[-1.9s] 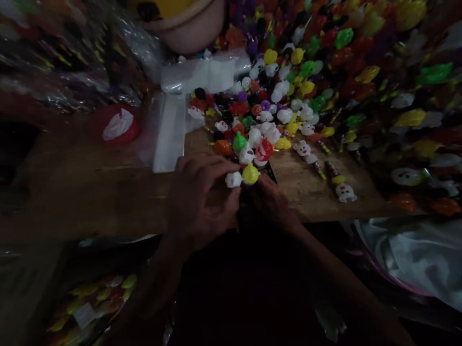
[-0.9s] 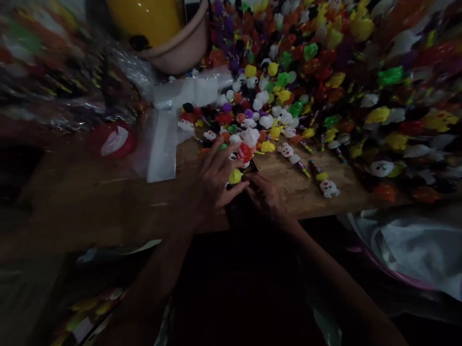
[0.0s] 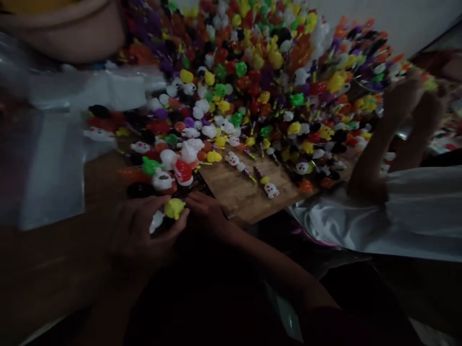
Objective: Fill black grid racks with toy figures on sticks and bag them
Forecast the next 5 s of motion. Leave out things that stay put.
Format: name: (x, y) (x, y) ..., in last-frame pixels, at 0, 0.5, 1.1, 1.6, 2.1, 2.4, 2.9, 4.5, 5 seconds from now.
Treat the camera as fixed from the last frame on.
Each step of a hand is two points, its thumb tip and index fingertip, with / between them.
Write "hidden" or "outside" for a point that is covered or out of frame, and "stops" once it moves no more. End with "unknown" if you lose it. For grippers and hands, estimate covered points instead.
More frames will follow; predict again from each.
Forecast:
white bear toy stick with yellow bead: (268, 185) (267, 184) (171, 196) (128, 202) (154, 195) hidden hidden hidden hidden
left hand: (185, 210)/(174, 192) (187, 218)/(188, 193) (185, 229)/(179, 214) (172, 225)/(174, 213) (176, 227)/(164, 212) (169, 227)/(161, 212) unknown
right hand: (182, 210)/(182, 211) (258, 169)/(260, 172) (185, 195)/(175, 194) (131, 208)/(118, 214) (151, 202)/(148, 206) (164, 204)/(165, 209) (250, 170)/(249, 176) (256, 121)/(258, 121) (212, 173)/(213, 173)

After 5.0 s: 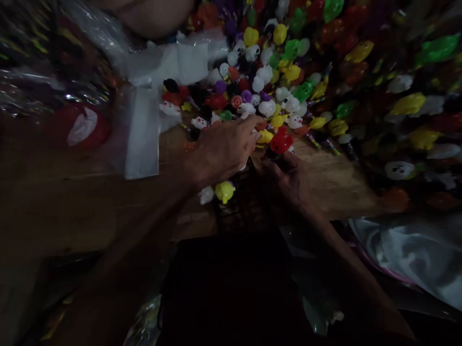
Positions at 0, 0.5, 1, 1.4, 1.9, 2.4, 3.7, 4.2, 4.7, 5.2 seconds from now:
white rabbit toy stick with white bead: (289, 147) (289, 147) (289, 147) (289, 147) (273, 179) (240, 179) hidden hidden hidden hidden
red figure toy stick: (280, 144) (260, 156) (261, 159) (252, 151) stops
white figure toy stick with orange bead: (296, 123) (296, 123) (296, 123) (296, 123) (296, 123) (296, 123) (296, 123) (296, 123) (271, 173) (244, 165)
right hand: (265, 162)/(265, 161) (253, 167)/(255, 168) (253, 169)/(250, 167) (293, 158)/(292, 153) (292, 195)/(285, 191) (248, 183)/(242, 182) (258, 175)/(245, 167) (305, 140)/(303, 145) (248, 192)/(248, 190) (237, 184)/(237, 184)

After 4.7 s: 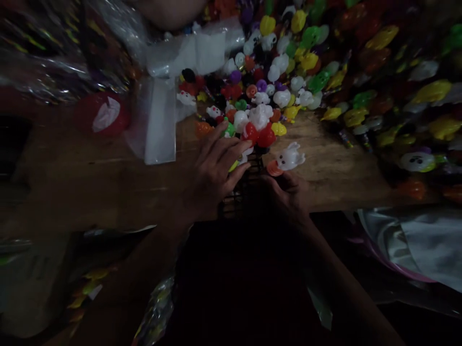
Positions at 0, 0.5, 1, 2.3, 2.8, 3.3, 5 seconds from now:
white figure toy stick with orange bead: (287, 159) (259, 152) (254, 164) stops
white figure toy stick with purple bead: hidden (365, 153) (365, 153) (365, 153) (302, 185) (242, 215) (296, 215)
yellow figure toy stick with white bead: hidden hidden hidden hidden (409, 115) (300, 155) hidden
left hand: (245, 160)/(251, 144) (236, 158)/(251, 138) (241, 161)/(240, 112) (306, 178)/(321, 160) (344, 150)/(341, 146) (248, 229)/(244, 199) (302, 225)/(306, 203)
right hand: (263, 177)/(262, 176) (252, 170)/(251, 172) (246, 172)/(244, 174) (375, 139)/(368, 138) (371, 141)/(384, 131) (276, 174)/(275, 171) unknown

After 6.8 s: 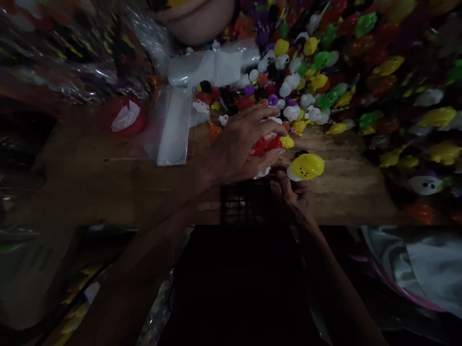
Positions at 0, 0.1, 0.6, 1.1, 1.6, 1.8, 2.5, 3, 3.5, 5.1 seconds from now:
yellow figure toy stick with white bead: hidden (307, 163) (298, 165) (286, 171) (295, 164) (280, 169) (276, 173) (301, 148) stops
left hand: (279, 153)/(289, 143) (279, 156)/(289, 145) (273, 153)/(277, 154) (271, 152)/(278, 154) (268, 148)/(274, 151) (268, 145)/(272, 150) (286, 160)/(277, 154) (201, 172)/(202, 173) (236, 182)/(238, 178) (274, 196)/(270, 196)

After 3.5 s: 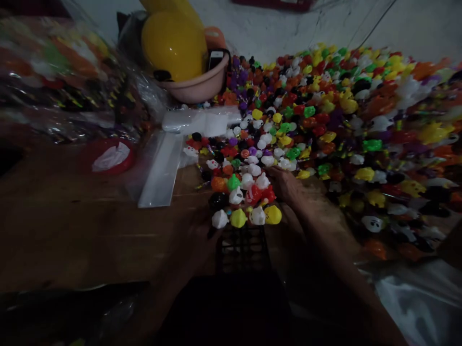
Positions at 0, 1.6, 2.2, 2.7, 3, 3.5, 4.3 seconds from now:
white and red Santa toy stick: hidden (244, 255) (242, 243) (217, 243) (215, 243) (219, 285) (235, 293)
orange pumpkin toy stick: hidden hidden hidden (279, 227) (279, 226) (274, 228) (240, 224)
left hand: (219, 224)/(221, 219) (255, 239)/(252, 238) (253, 242)/(253, 235) (239, 243)/(236, 234) (238, 247)/(232, 231) (221, 259)/(228, 247) (222, 266)/(234, 254)
right hand: (268, 176)/(263, 174) (349, 169)/(349, 156) (352, 150)/(340, 141) (300, 215)/(298, 206) (309, 223)/(304, 214) (288, 234)/(289, 232) (227, 228)/(232, 231)

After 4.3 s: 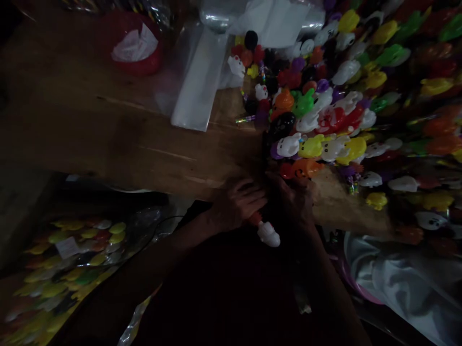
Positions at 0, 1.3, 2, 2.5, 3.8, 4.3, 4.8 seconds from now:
white and red Santa toy stick: (266, 232) hidden (321, 184) (314, 181) (301, 179) (283, 190) (312, 185)
right hand: (269, 174)/(270, 179) (279, 190)/(276, 179) (297, 208)/(289, 206) (309, 194)/(306, 193) (303, 182)/(297, 175) (302, 197)/(293, 192) (322, 209)/(317, 209)

